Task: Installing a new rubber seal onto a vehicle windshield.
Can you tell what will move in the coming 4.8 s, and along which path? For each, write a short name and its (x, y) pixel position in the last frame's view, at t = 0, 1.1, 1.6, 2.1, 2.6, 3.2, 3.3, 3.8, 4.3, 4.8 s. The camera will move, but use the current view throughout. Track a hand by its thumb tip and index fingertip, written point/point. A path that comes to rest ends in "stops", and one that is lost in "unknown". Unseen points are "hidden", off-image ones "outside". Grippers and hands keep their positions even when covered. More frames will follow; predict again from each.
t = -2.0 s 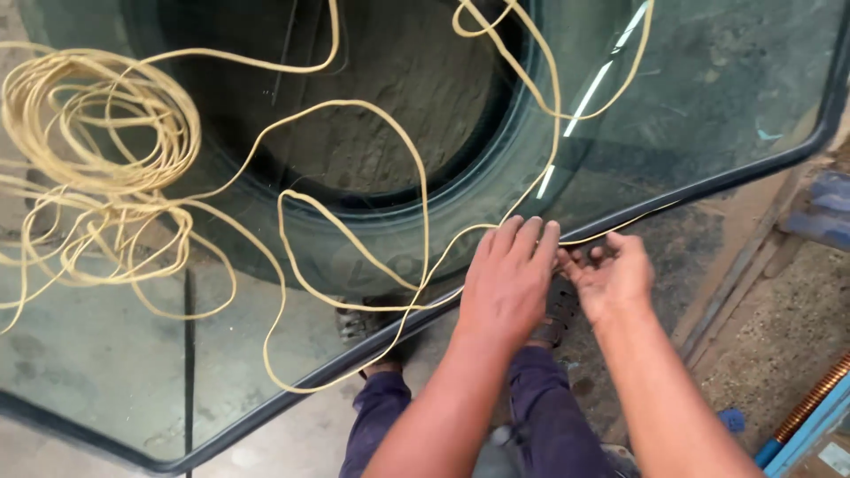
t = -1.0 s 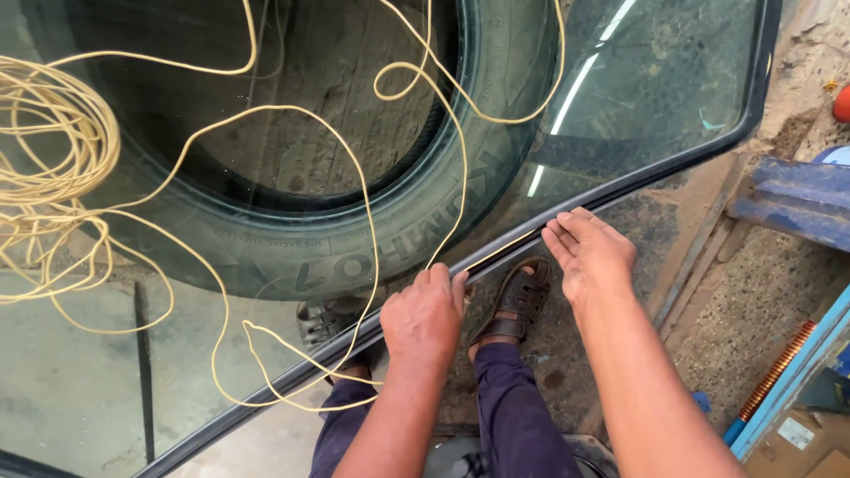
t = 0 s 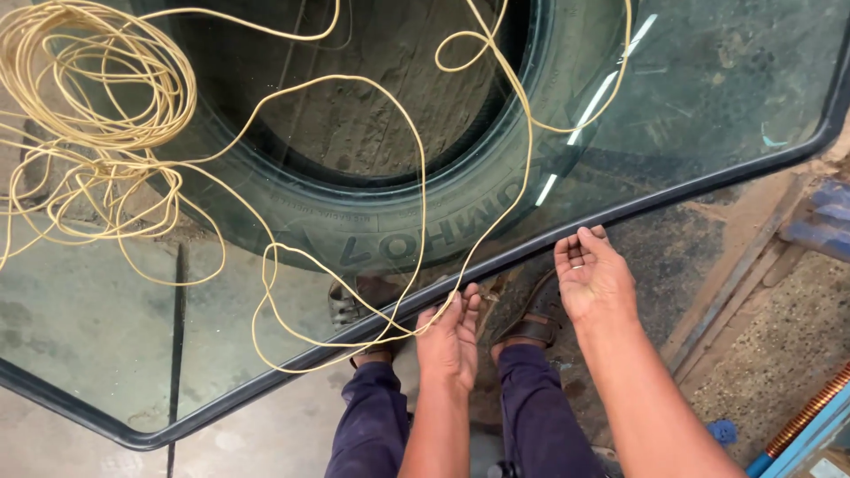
long yellow cord: (166, 165) (179, 166) (172, 166) (178, 169) (179, 164) (175, 169) (179, 166) (184, 164) (184, 159) (176, 165)
left hand: (455, 295)/(451, 289) (447, 294)/(442, 278) (433, 290)/(442, 292) (411, 290)/(435, 286) (409, 286)/(433, 285) (411, 286)/(430, 295) (406, 291)/(423, 297) (397, 299)/(413, 300) (401, 291)/(410, 292) (399, 298)/(411, 295)
right hand: (582, 231)/(593, 230) (594, 224)/(588, 232) (654, 197)/(655, 202) (675, 191)/(665, 188) (679, 173)/(644, 183) (649, 185)/(589, 188) (654, 189)/(585, 195) (642, 198)/(578, 198) (640, 206)/(582, 200) (608, 225)/(588, 217)

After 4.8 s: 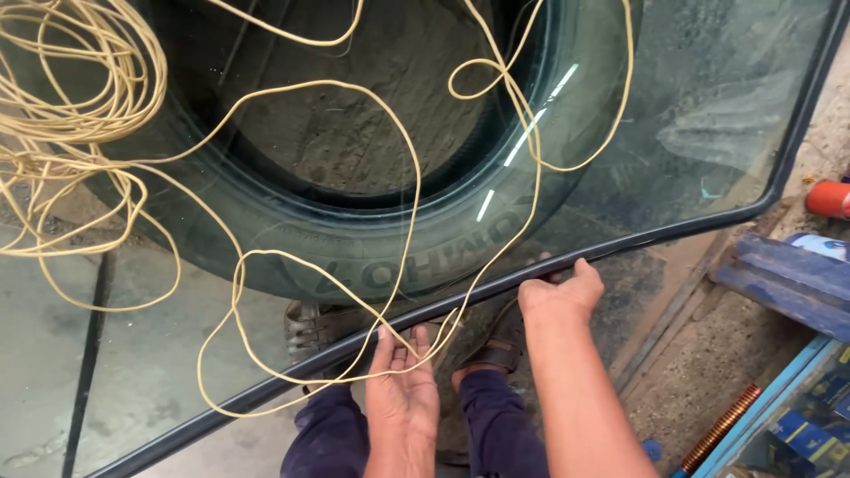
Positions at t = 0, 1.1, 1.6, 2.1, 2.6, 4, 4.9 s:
left hand: (382, 330)/(393, 326) (380, 329)/(393, 330) (379, 333)/(396, 331) (374, 332)/(391, 330) (378, 335)/(392, 330) (409, 308)/(422, 313) (412, 307)/(428, 312)
right hand: (584, 264)/(565, 254) (612, 240)/(609, 247) (607, 247)/(605, 254) (471, 297)/(473, 297) (464, 294)/(462, 295) (614, 249)/(618, 248) (603, 241)/(604, 247)

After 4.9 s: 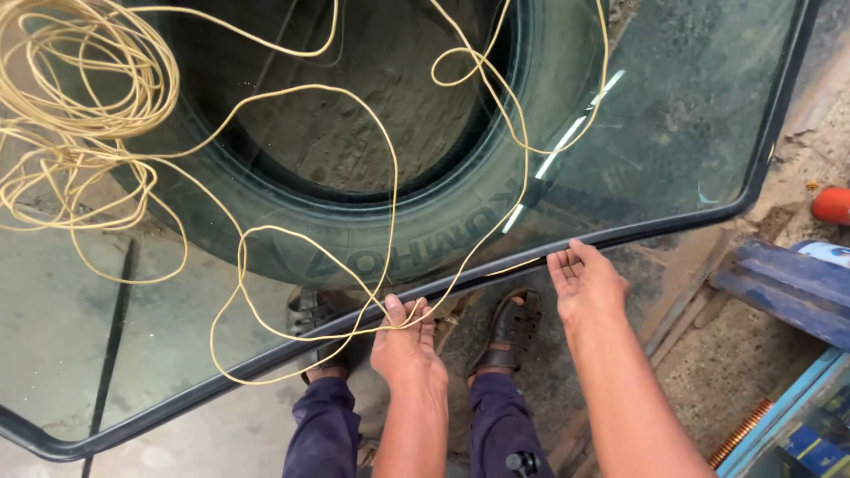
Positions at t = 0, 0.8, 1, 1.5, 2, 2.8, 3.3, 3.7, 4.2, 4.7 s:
long yellow cord: (149, 158) (134, 156) (150, 158) (140, 156) (150, 156) (149, 157) (158, 158) (133, 182) (50, 192) (101, 191)
left hand: (387, 297)/(403, 303) (383, 301)/(395, 303) (386, 304)/(398, 307) (403, 313)/(391, 310) (359, 329)/(355, 331) (317, 333)/(312, 340) (278, 364)/(260, 358) (112, 398)/(141, 370) outside (156, 394)/(116, 365)
right hand: (573, 240)/(575, 246) (503, 262)/(503, 266) (508, 263)/(505, 269) (506, 259)/(501, 265) (502, 260)/(500, 265) (495, 264)/(497, 262) (498, 263)/(499, 260) (499, 263)/(500, 258) (498, 264)/(500, 261) (493, 268)/(495, 266)

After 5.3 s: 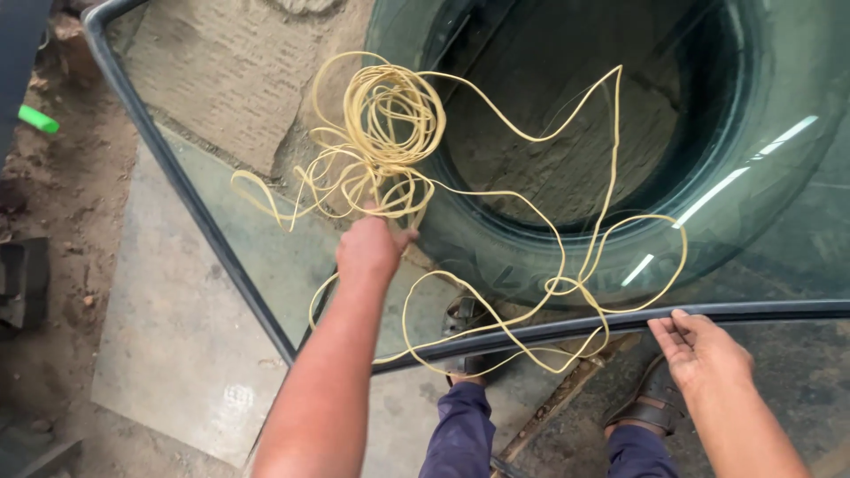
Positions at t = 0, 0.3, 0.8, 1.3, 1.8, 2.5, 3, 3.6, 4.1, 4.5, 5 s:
long yellow cord: (412, 174) (396, 76) (460, 20) (495, 54) (362, 77) (329, 153) (315, 188) (294, 190) (288, 196) (307, 200) (302, 199)
left hand: (418, 242)/(368, 214) (195, 1)/(203, 17) (632, 366)/(582, 321) (529, 173)/(528, 169) (363, 133)/(354, 113) (589, 334)/(557, 322) (421, 371)/(422, 368) (321, 371)/(320, 377) (298, 381)/(293, 387) (293, 369)/(289, 376) (289, 380)/(285, 385)
right hand: (681, 314)/(682, 313) (679, 317)/(682, 315) (682, 313)/(685, 311) (681, 312)/(683, 311) (683, 311)/(688, 310) (688, 312)/(692, 312) (693, 312)/(694, 310) (704, 311)/(707, 309) (708, 311)/(710, 307) stops

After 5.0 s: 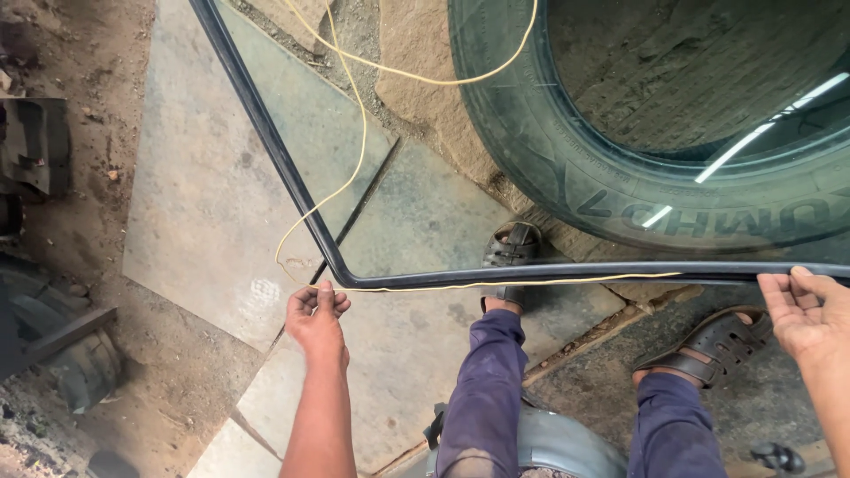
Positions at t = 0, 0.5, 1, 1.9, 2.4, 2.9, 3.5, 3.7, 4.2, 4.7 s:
long yellow cord: (353, 82) (362, 83) (366, 82) (363, 73) (372, 69) (376, 67) (375, 67) (376, 64) (370, 68) (366, 67)
left hand: (326, 284)/(321, 289) (329, 277)/(322, 282) (319, 251)/(313, 254) (378, 286)/(377, 293) (599, 276)/(603, 277) (634, 268)/(635, 273) (640, 259)/(643, 266) (637, 260)/(641, 269) (588, 263)/(590, 271) (472, 268)/(485, 277)

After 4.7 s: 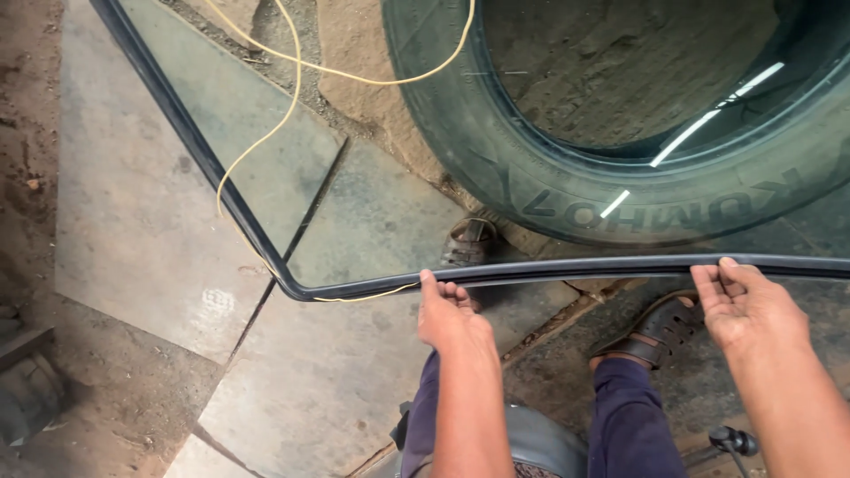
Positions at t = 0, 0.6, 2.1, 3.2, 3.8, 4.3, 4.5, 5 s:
left hand: (421, 274)/(435, 283) (347, 285)/(366, 293) (508, 265)/(518, 272) (522, 267)/(527, 272) (504, 271)/(516, 273) (516, 266)/(520, 267) (513, 266)/(522, 269) (505, 265)/(522, 266)
right hand: (730, 264)/(729, 261) (735, 262)/(733, 259) (726, 264)/(728, 262) (727, 261)/(731, 260) (708, 264)/(709, 261) (671, 262)/(668, 268) (621, 258)/(619, 266) (582, 254)/(579, 263)

